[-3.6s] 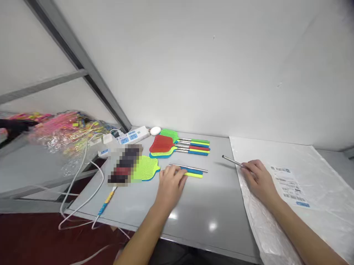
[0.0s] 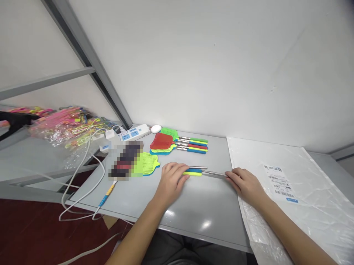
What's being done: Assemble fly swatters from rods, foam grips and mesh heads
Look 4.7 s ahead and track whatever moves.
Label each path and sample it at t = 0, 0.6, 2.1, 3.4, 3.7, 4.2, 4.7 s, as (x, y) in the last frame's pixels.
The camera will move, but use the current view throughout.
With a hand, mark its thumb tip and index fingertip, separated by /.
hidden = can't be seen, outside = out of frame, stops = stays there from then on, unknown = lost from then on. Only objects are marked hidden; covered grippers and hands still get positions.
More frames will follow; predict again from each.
silver metal rod: (218, 174) (204, 183) (184, 168) (187, 165) stops
red foam grip: (198, 146) (198, 146) (198, 146) (198, 146) (198, 146) (198, 146) (213, 162)
left hand: (187, 175)/(190, 168) (190, 180)/(193, 184) (189, 182)/(191, 168) (188, 175)/(190, 163) (188, 176)/(191, 163) (187, 176)/(190, 164) (166, 166)/(167, 157)
right hand: (229, 179)/(225, 175) (220, 185)/(217, 183) (198, 170)/(194, 164) (201, 184)/(204, 165) (197, 183)/(202, 164) (196, 152)/(195, 150) (187, 143)/(188, 146)

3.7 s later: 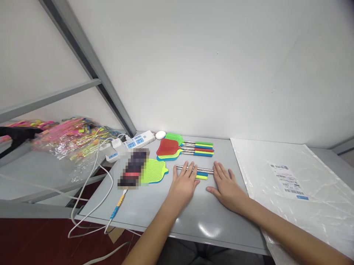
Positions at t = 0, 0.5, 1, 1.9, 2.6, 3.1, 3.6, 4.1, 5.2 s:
red mesh swatter head: (168, 148) (168, 148) (167, 146) (203, 236) (210, 223) (202, 220) (193, 201) (199, 214) (195, 194)
silver metal rod: hidden hidden (188, 144) (257, 237) (260, 224) (250, 231) (232, 205) (241, 205) (236, 204)
red foam grip: (204, 150) (204, 150) (223, 165) (310, 236) (310, 231) (295, 237) (274, 211) (280, 200) hidden
left hand: (198, 180)/(199, 167) (197, 180)/(199, 168) (177, 172)/(178, 162) (193, 228)/(188, 200) (199, 232)/outside (195, 220)/(195, 218) (190, 196)/(193, 193) (187, 217)/(192, 203) (192, 194)/(196, 192)
right hand: (207, 187)/(209, 167) (204, 155)/(202, 153) (194, 148)/(194, 150) (248, 248)/(232, 231) (250, 228)/(238, 219) (233, 230)/(237, 234) (221, 204)/(224, 209) (232, 208)/(225, 206) (227, 206)/(227, 209)

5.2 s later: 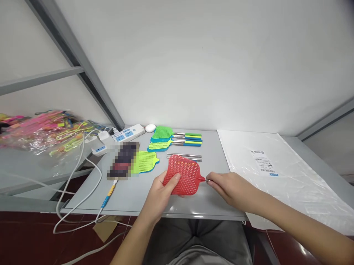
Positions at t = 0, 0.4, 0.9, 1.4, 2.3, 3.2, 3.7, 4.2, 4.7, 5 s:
red mesh swatter head: (183, 176) (183, 175) (180, 172) (183, 178) (177, 176) (187, 177) (188, 186) (195, 191) (199, 176) (199, 173)
silver metal rod: (218, 181) (218, 181) (214, 176) (218, 179) (208, 170) (219, 178) (222, 180) (228, 182) (230, 166) (232, 172)
red foam grip: hidden hidden hidden (250, 183) hidden (250, 178) (252, 176) (264, 175) (256, 160) (266, 173)
left hand: (180, 175)/(184, 174) (169, 190)/(163, 159) (179, 183)/(174, 160) (183, 182)/(178, 166) (171, 169)/(173, 163) (183, 172)/(187, 184) (185, 178)/(188, 195) (190, 183)/(190, 205) (193, 170)/(199, 180) (181, 164)/(184, 152)
right hand: (211, 184)/(212, 187) (209, 182)/(215, 191) (204, 177)/(208, 184) (210, 182)/(210, 185) (205, 173)/(209, 173) (208, 179)/(211, 180) (216, 180)/(215, 184) (225, 184)/(226, 187) (225, 169)/(222, 170) (222, 172)/(227, 178)

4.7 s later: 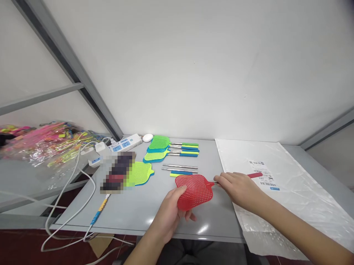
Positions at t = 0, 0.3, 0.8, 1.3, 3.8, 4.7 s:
red mesh swatter head: (194, 191) (194, 187) (206, 187) (214, 174) (159, 188) (157, 188)
silver metal rod: (227, 180) (228, 187) (240, 184) (248, 179) (252, 157) (239, 171)
red foam grip: (254, 175) (262, 189) (273, 184) (279, 184) (239, 172) (255, 162)
left hand: (186, 185)/(192, 197) (172, 180)/(177, 166) (202, 173)/(197, 167) (210, 181)/(205, 172) (161, 187)/(157, 185) (156, 187)/(154, 185)
right hand: (221, 184)/(218, 184) (218, 188)/(224, 194) (233, 184)/(235, 190) (241, 177)/(241, 183) (245, 160)/(241, 158) (246, 170)/(242, 181)

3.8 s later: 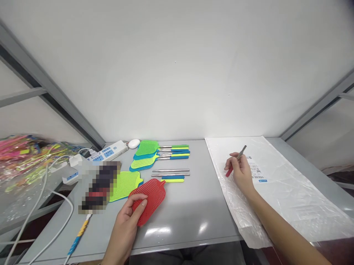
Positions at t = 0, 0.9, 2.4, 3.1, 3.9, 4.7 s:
red mesh swatter head: (148, 199) (147, 199) (178, 191) (161, 205) (112, 193) (122, 187)
silver metal rod: (240, 154) (229, 169) (209, 176) (208, 181) stops
red foam grip: (230, 170) (243, 158) (221, 174) (225, 176) stops
left hand: (150, 199)/(146, 196) (145, 198)/(143, 196) (174, 199)/(177, 189) (150, 220)/(158, 188) (117, 212)/(123, 210) (138, 196)/(135, 182)
right hand: (234, 158)/(230, 156) (236, 167)/(233, 179) (219, 176)/(211, 171) (170, 234)/(158, 186) (118, 204)/(118, 180) (190, 189)/(183, 180)

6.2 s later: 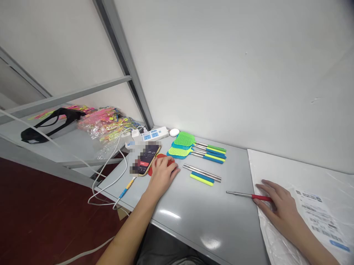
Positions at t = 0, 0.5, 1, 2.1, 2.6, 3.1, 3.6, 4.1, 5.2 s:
silver metal rod: (242, 194) (244, 194) (225, 252) (202, 263) (196, 261) (203, 245) (179, 234) (168, 225) (165, 201)
red foam grip: (263, 198) (266, 199) outside outside outside outside (205, 264) (194, 251) (195, 188)
left hand: (178, 169)/(178, 168) (202, 192)/(206, 182) (196, 228)/(210, 226) outside outside outside (178, 247)/(187, 263) (163, 244)/(176, 257) (156, 192)/(160, 193)
right hand: (257, 200)/(257, 187) (264, 201)/(259, 198) outside outside outside outside outside (191, 250)/(195, 258) (202, 190)/(199, 185)

